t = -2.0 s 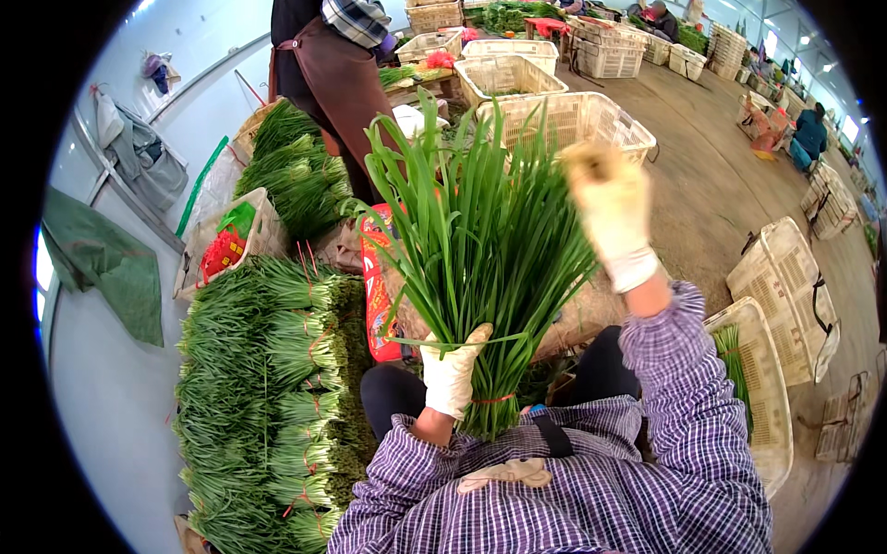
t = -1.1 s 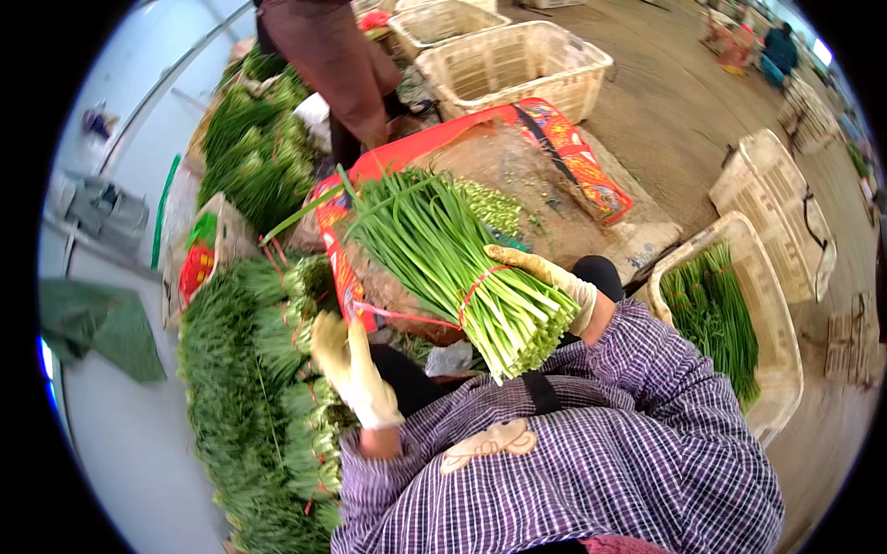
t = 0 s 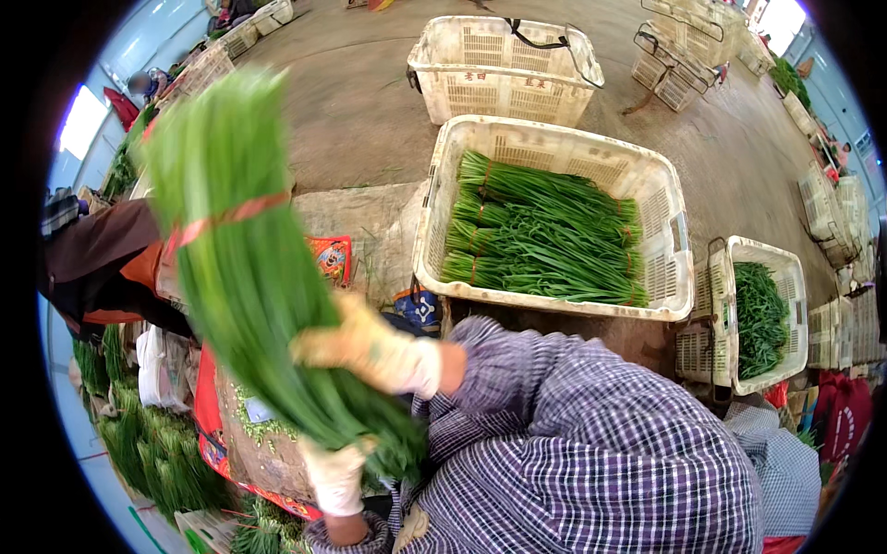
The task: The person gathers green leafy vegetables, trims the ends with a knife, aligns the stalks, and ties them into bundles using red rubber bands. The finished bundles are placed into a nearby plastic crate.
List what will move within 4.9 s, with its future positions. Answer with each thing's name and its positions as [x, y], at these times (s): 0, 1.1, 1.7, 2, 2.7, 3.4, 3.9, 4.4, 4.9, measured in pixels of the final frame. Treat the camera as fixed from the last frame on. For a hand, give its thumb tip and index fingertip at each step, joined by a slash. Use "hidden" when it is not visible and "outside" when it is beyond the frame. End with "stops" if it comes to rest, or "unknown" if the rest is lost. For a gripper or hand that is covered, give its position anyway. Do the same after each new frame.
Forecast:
bundle of garlic chives with red tie: [263, 291] [517, 209] [499, 208] [500, 215] [494, 204] [490, 207] [490, 207] hidden hidden
left hand: [376, 438]/[332, 401] [316, 467]/[314, 464] [328, 454]/[321, 449] [326, 437]/[326, 437] [336, 429]/[332, 427] [343, 418]/[340, 417] [312, 459]/[302, 458] outside outside
right hand: [292, 358]/[274, 305] [508, 221]/[516, 192] [463, 204]/[456, 191] [456, 203]/[452, 197] [474, 178]/[460, 167] [471, 179]/[470, 169] [417, 197]/[416, 203] [355, 388]/[346, 386] [361, 412]/[356, 409]

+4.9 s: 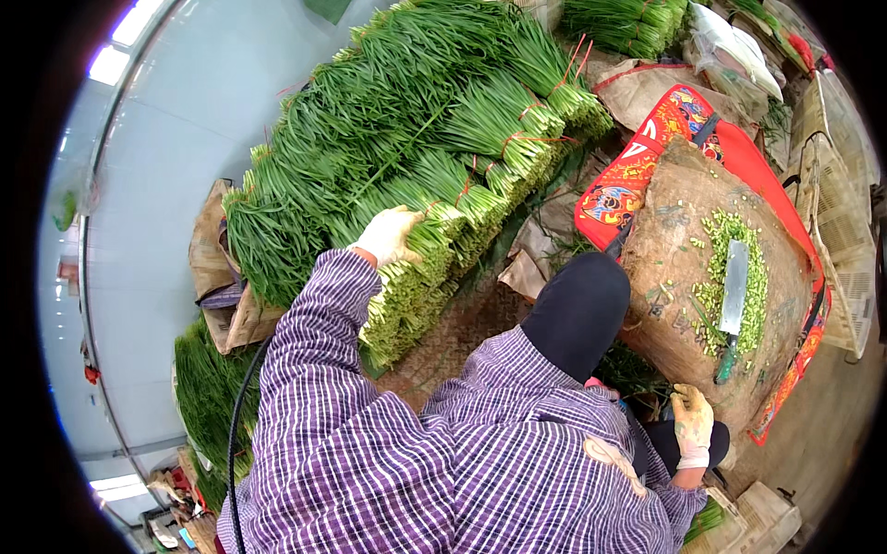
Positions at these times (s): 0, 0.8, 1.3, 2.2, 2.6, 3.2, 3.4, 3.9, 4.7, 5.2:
bundle of garlic chives with red tie: [399, 215] [387, 219] [389, 223] [681, 233] [655, 232] [645, 234] [646, 236] [647, 234] [716, 296] [816, 317]
cleaver with green handle: [733, 299] [733, 299] [733, 299] [730, 298] [742, 325] [740, 319] [734, 321] [732, 301] [771, 343] hidden
left hand: [415, 261]/[421, 213] [429, 258]/[434, 215] [429, 268]/[434, 233] [712, 284]/[724, 233] [684, 304]/[725, 234] [676, 305]/[703, 258] [676, 307]/[701, 258] [676, 308]/[698, 264] [693, 345]/[745, 290] [674, 415]/[697, 356]
right hand: [678, 397]/[680, 389] [668, 391]/[672, 383] [667, 380]/[671, 374] [710, 335]/[731, 335] [714, 350]/[716, 339] [695, 359]/[702, 361] [684, 364]/[691, 364] [688, 338]/[693, 332] [706, 338]/[661, 341] [756, 419]/[745, 368]

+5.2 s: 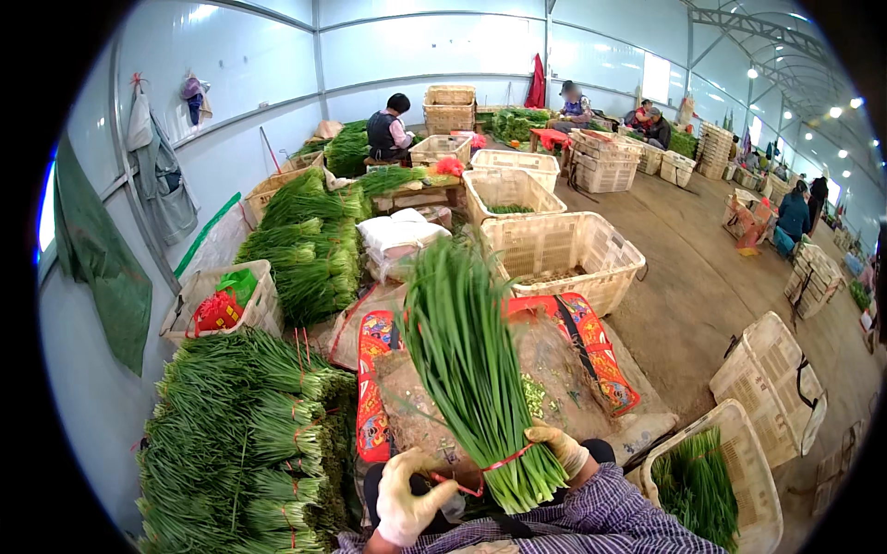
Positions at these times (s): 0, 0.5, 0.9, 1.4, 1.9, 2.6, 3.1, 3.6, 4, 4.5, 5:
bundle of garlic chives with red tie: [471, 367] [463, 367] [480, 380] [487, 390] [501, 387] [505, 394] [504, 392] [507, 389] [506, 391] [510, 392] [510, 399]
left hand: [459, 488]/[435, 457] [463, 436]/[462, 416] [477, 435]/[471, 419] [484, 429]/[481, 418] [502, 440]/[497, 426] [505, 441]/[500, 427] [504, 441]/[501, 429] stops
right hand: [525, 432]/[496, 425] [469, 427]/[499, 376] [499, 395]/[505, 375] [594, 356]/[603, 341] [509, 387]/[496, 381] [524, 432]/[523, 423] [510, 429]/[513, 422] [519, 417]/[540, 394] [531, 377]/[528, 378] [519, 402]/[527, 400] [558, 362]/[541, 376]

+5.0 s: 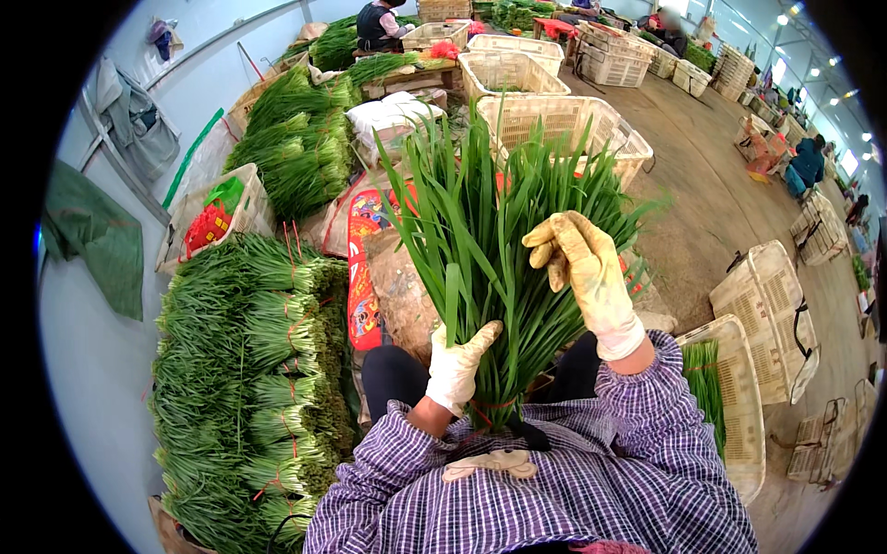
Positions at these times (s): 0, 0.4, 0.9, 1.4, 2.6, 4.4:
left hand: [496, 327]/[491, 312] [494, 327]/[489, 311] [489, 326]/[484, 313] [491, 327]/[486, 315] [482, 304]/[465, 267] [480, 303]/[476, 290]
right hand: [557, 219]/[536, 238] [510, 264]/[516, 262] [578, 207]/[561, 200] [537, 234]/[540, 184] [512, 354]/[507, 327] [565, 276]/[562, 277]

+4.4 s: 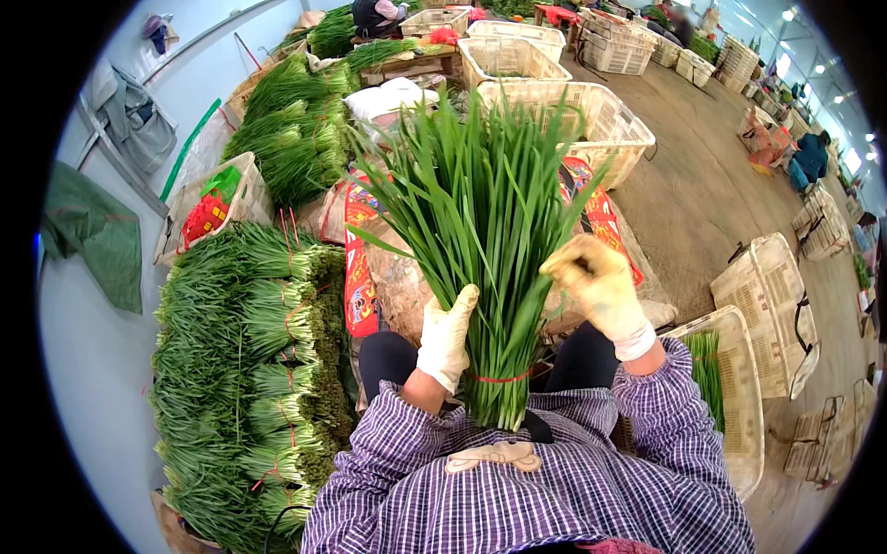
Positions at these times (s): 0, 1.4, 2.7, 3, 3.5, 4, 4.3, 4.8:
bundle of garlic chives with red tie: [492, 263] [502, 251] [541, 222] [590, 222] [608, 230] [528, 236] [545, 265] [552, 257]
left hand: [476, 288]/[472, 275] [497, 296]/[489, 281] [490, 300]/[493, 298] [547, 297]/[538, 287] [549, 302]/[535, 280] [508, 277]/[519, 264] [513, 318]/[505, 285] [535, 291]/[539, 275]
right hand: [563, 261]/[560, 261] [538, 193]/[538, 160] [484, 306]/[479, 214] [607, 235]/[606, 202] [551, 240]/[564, 228] [542, 366]/[551, 337] [566, 332]/[547, 322] [570, 332]/[557, 322]

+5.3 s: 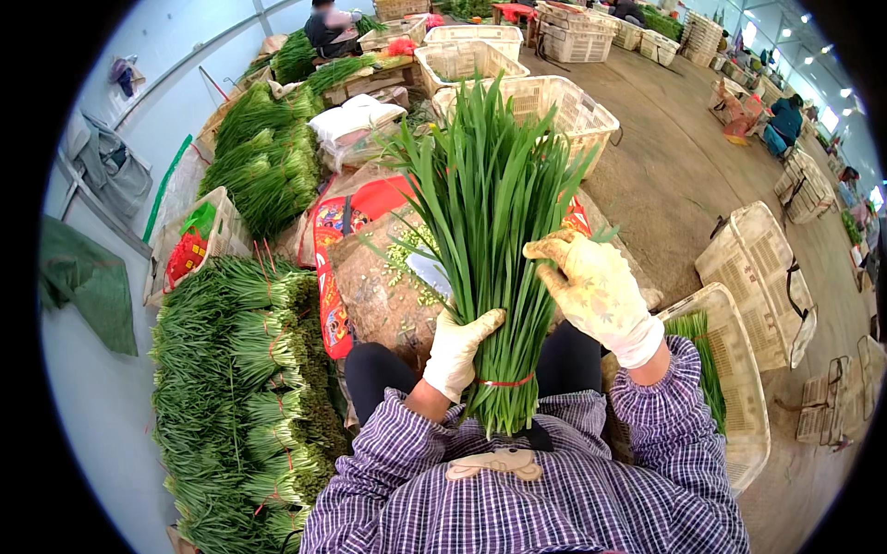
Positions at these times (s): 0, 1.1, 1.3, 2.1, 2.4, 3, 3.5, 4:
bundle of garlic chives with red tie: [496, 256] [500, 255] [508, 256] [506, 255] [506, 247] [514, 259] [505, 258] [488, 255]
left hand: [501, 314]/[489, 287] [503, 328]/[486, 297] [509, 336]/[492, 300] [506, 340]/[492, 306] [507, 335]/[493, 301] [514, 344]/[493, 301] [503, 340]/[484, 302] [462, 288]/[450, 267]
right hand: [544, 272]/[538, 257] [611, 187]/[591, 188] [561, 191]/[553, 181] [543, 226]/[536, 209] [557, 204]/[554, 193] [502, 158]/[503, 145] [640, 131]/[639, 107] [564, 196]/[563, 189]

